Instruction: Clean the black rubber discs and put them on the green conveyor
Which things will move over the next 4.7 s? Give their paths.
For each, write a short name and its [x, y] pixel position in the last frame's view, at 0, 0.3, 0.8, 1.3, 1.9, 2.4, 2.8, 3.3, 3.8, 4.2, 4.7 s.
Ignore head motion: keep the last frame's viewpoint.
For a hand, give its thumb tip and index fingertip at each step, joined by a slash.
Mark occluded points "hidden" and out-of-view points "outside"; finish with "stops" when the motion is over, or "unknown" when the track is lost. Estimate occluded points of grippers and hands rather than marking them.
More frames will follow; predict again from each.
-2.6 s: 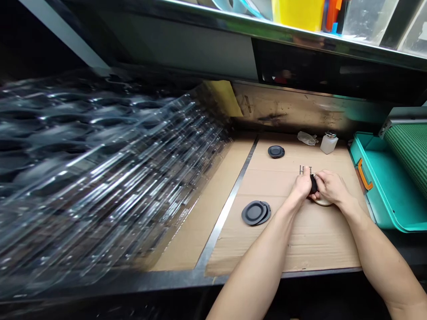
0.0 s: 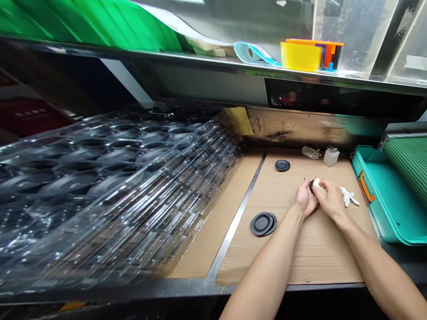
black rubber disc: [312, 186] [311, 187] [301, 182] [309, 183] [316, 185] [312, 185] [308, 182] [310, 181] [315, 184] [312, 182] [307, 184]
white cloth: [348, 196] [348, 196] [338, 189] [328, 181] [316, 191] [338, 181] [343, 191] stops
beige half-round sponge: [317, 182] [315, 182] [321, 189] [324, 193] [324, 193] [324, 193] [320, 188] [322, 187] [324, 185] [322, 184] [321, 188]
left hand: [308, 178]/[315, 176] [307, 178]/[316, 176] [294, 176]/[303, 173] [303, 176]/[311, 173] [314, 180]/[323, 179] [305, 178]/[314, 175] [300, 178]/[310, 173] [320, 182]/[302, 167] [325, 187]/[306, 165] [319, 180]/[316, 175] [311, 178]/[305, 178]
right hand: [315, 188]/[317, 186] [314, 187]/[316, 184] [329, 181]/[330, 181] [327, 185]/[324, 179] [317, 187]/[316, 188] [339, 180]/[340, 183] [317, 191]/[320, 190] stops

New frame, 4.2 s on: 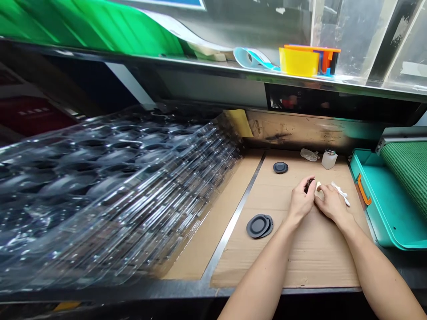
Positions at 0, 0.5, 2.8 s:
beige half-round sponge: [319, 187] [318, 190] [323, 197]
left hand: [316, 182]/[313, 177] [308, 180]/[302, 180] unknown
right hand: [316, 195]/[319, 191] [317, 194]/[318, 191] outside

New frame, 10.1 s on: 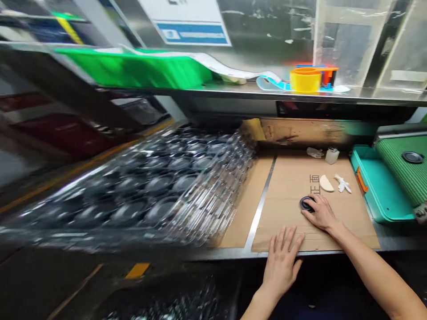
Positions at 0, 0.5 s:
small stack of black rubber discs: [307, 204] [323, 216]
right hand: [303, 212]/[302, 203] [316, 206]/[317, 197]

